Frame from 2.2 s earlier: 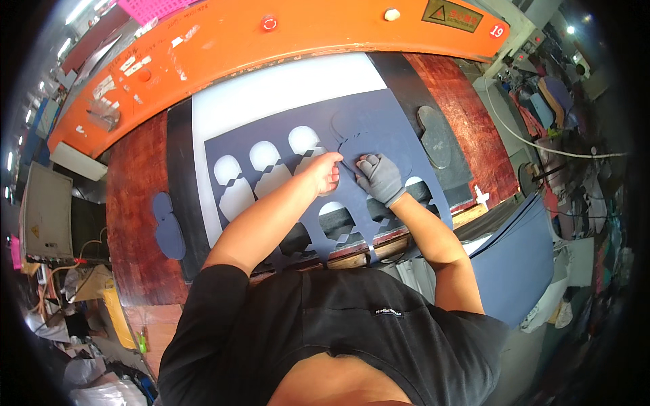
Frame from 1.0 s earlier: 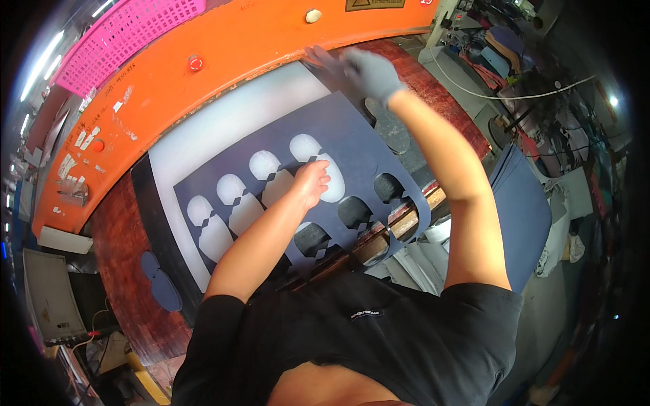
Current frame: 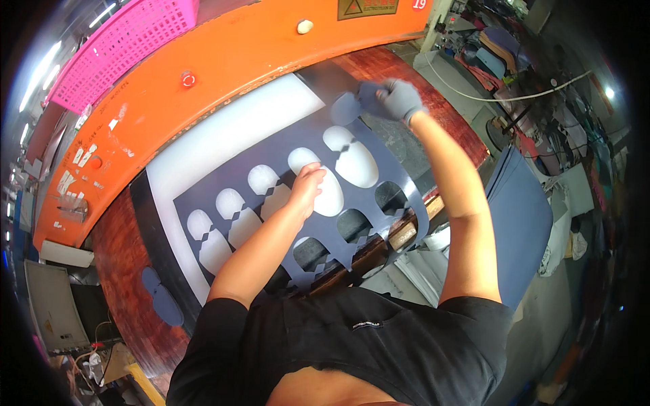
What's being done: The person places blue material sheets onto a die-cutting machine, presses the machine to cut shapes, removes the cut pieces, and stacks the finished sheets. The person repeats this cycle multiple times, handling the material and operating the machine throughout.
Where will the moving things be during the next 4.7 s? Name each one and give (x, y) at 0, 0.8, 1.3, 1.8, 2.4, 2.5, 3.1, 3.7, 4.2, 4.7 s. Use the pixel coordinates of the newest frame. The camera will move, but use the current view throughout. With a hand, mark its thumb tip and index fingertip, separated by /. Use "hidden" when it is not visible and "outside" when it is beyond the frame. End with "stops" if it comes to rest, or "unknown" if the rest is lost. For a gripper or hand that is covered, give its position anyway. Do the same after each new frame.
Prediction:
blue sheet with insole cutouts: (300, 203) (280, 222) (283, 218) (297, 214) (296, 214) (297, 215) (296, 227) (292, 210) (352, 219) (416, 275)
bunch of blue insole pieces: (364, 103) (289, 228) (169, 293) (157, 299) (159, 300) (157, 302) (151, 322) (154, 323) hidden hidden
stack of blue insole pieces: (162, 297) (162, 297) (162, 297) (168, 289) (166, 297) (164, 299) (152, 324) (153, 325) hidden hidden
left hand: (322, 169)/(320, 166) (297, 204)/(310, 203) (183, 261)/(192, 255) (165, 289)/(153, 285) (168, 287)/(168, 285) (163, 290)/(164, 286) (145, 321)/(134, 316) (217, 283)/(222, 283) (266, 219)/(270, 221) (408, 253)/(400, 263)
right hand: (379, 94)/(379, 88) (300, 201)/(305, 180) (312, 216)/(307, 199) (324, 210)/(320, 206) (321, 216)/(316, 211) (319, 217)/(315, 211) (359, 176)/(362, 166) (360, 142)/(361, 140) (471, 283)/(466, 271) (437, 376)/(437, 368)

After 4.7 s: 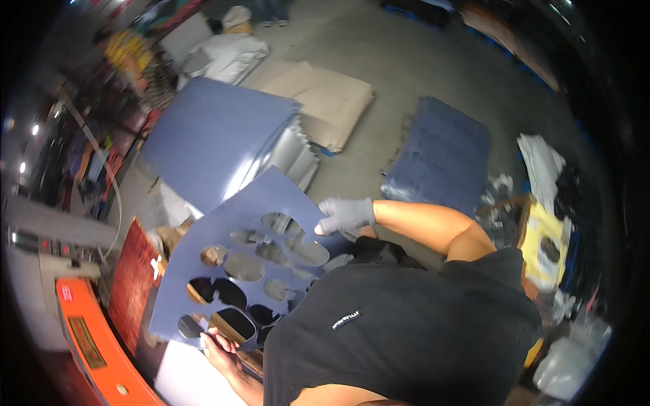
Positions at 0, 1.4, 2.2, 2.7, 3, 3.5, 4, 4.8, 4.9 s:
blue sheet with insole cutouts: (249, 266) (451, 121) stops
plain blue material sheet: (216, 140) (216, 140) (216, 140) (216, 140) (216, 140) (216, 140) (203, 134) (208, 135) (213, 136)
left hand: (200, 334)/(214, 331) (372, 197)/(371, 183) (296, 267)/(293, 264) (256, 193)/(252, 192) (230, 187)/(217, 191) (212, 209)/(204, 223) (212, 209)/(204, 219) (211, 216)/(213, 221) (214, 217)/(215, 222)
right hand: (319, 232)/(313, 232) (473, 276)/(478, 273) (418, 226)/(421, 228) (362, 138)/(364, 140) (280, 99)/(284, 98) (271, 100)/(282, 98) (280, 114)/(289, 103) (228, 91)/(230, 95) (259, 126)/(260, 129)

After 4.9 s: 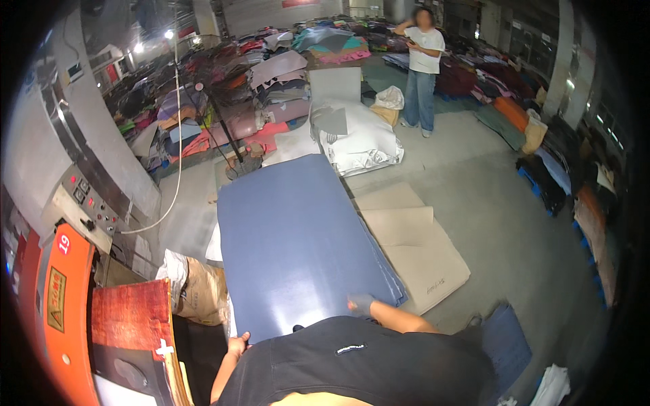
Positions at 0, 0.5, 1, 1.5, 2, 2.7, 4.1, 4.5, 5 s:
plain blue material sheet: (300, 246) (299, 241) (300, 241) (299, 240) (300, 241) (299, 242) (298, 312) (343, 396) outside
left hand: (248, 334)/(247, 335) (248, 335)/(251, 341) (252, 341)/(261, 348) (251, 341)/(260, 348) (250, 339)/(255, 346) (250, 339)/(253, 345) (247, 394)/(254, 394) outside unknown
right hand: (351, 290)/(349, 293) (351, 272)/(343, 276) (391, 292)/(396, 293) (385, 293)/(394, 295) (384, 300)/(394, 296) (388, 302)/(396, 299) (400, 332)/(393, 334) (502, 372)/(485, 376) unknown

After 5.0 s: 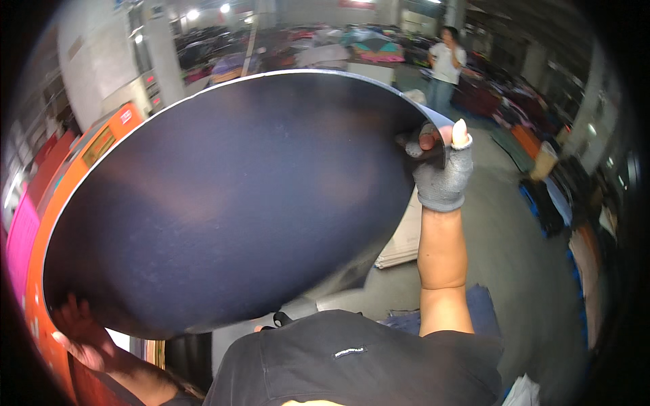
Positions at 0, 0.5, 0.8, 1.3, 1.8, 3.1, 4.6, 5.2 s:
plain blue material sheet: (234, 198) (84, 257) (129, 284) (135, 274) (129, 280) (117, 257) (98, 269) (101, 276)
left hand: (56, 339)/(53, 306) (34, 297)/(34, 290) (116, 309)/(107, 308) (116, 317)/(107, 314) (83, 307)/(76, 308) (113, 264)/(105, 261) (154, 279)/(147, 264) (136, 291)/(121, 286)
right hand: (460, 130)/(434, 136) (91, 141)/(94, 138) (161, 245)/(157, 232) (176, 234)/(180, 221) (123, 239)/(121, 229) (72, 277)/(68, 268) (135, 257)/(129, 258) (343, 323)/(338, 329)

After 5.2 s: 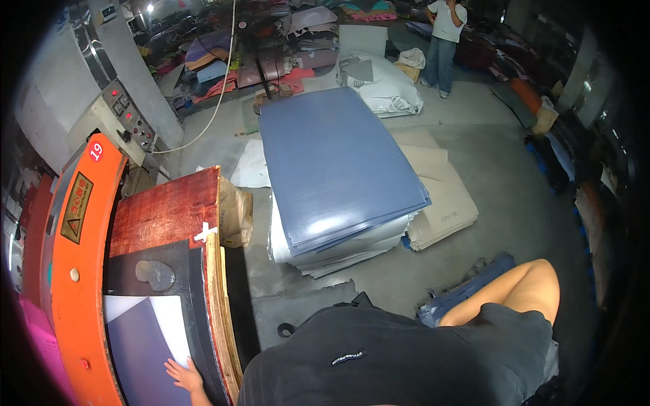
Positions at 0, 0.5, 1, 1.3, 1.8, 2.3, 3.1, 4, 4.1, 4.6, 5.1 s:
plain blue material sheet: (144, 360) (153, 376) (162, 367) (169, 378) (172, 378) (177, 374) (164, 370) (165, 365) stops
insole-shaped metal cutting die: (155, 274) (155, 274) (155, 274) (155, 274) (155, 274) (155, 274) (155, 274) (152, 267) (154, 266) (139, 318) outside
left hand: (188, 360)/(169, 360) (202, 371)/(178, 369) (187, 383)/(170, 378) (188, 379)/(170, 374) (189, 386)/(173, 384) outside outside outside outside outside outside
right hand: (440, 349)/(433, 352) (370, 306)/(371, 306) (257, 350)/(261, 342) (220, 355)/(219, 347) (184, 325)/(168, 311) (189, 330)/(173, 317) (183, 314)/(169, 305) (170, 277)/(159, 253) (171, 277)/(159, 252) (141, 314)/(135, 303) outside

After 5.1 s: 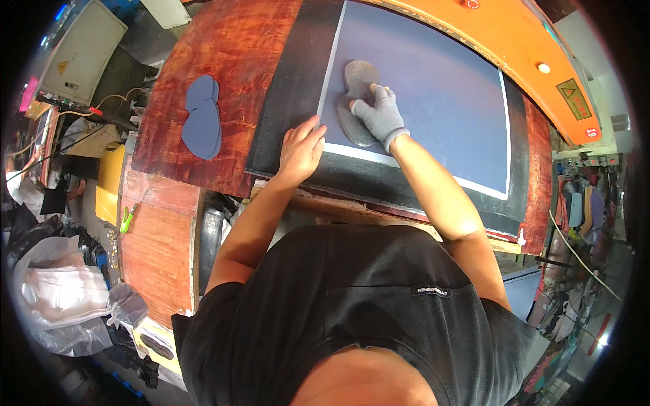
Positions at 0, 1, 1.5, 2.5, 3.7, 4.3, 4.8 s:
insole-shaped metal cutting die: (359, 101) (353, 102) (356, 101) (339, 117) (339, 117) (339, 117) (328, 225)
red sliding press table with cutting board: (418, 114) (418, 114) (418, 114) (419, 140) (431, 182) (387, 269) (381, 290)
left hand: (323, 141)/(324, 129) (357, 57)/(363, 59) (360, 55)/(364, 56) (337, 189)/(327, 195) (317, 173)/(309, 173) (326, 303)/(321, 304) (307, 310)/(305, 299)
right hand: (354, 106)/(374, 87) (347, 147)/(365, 110) (354, 145)/(368, 109) (423, 216)/(426, 215) (447, 212)/(448, 210) (399, 301)/(414, 293) (302, 287)/(323, 263)

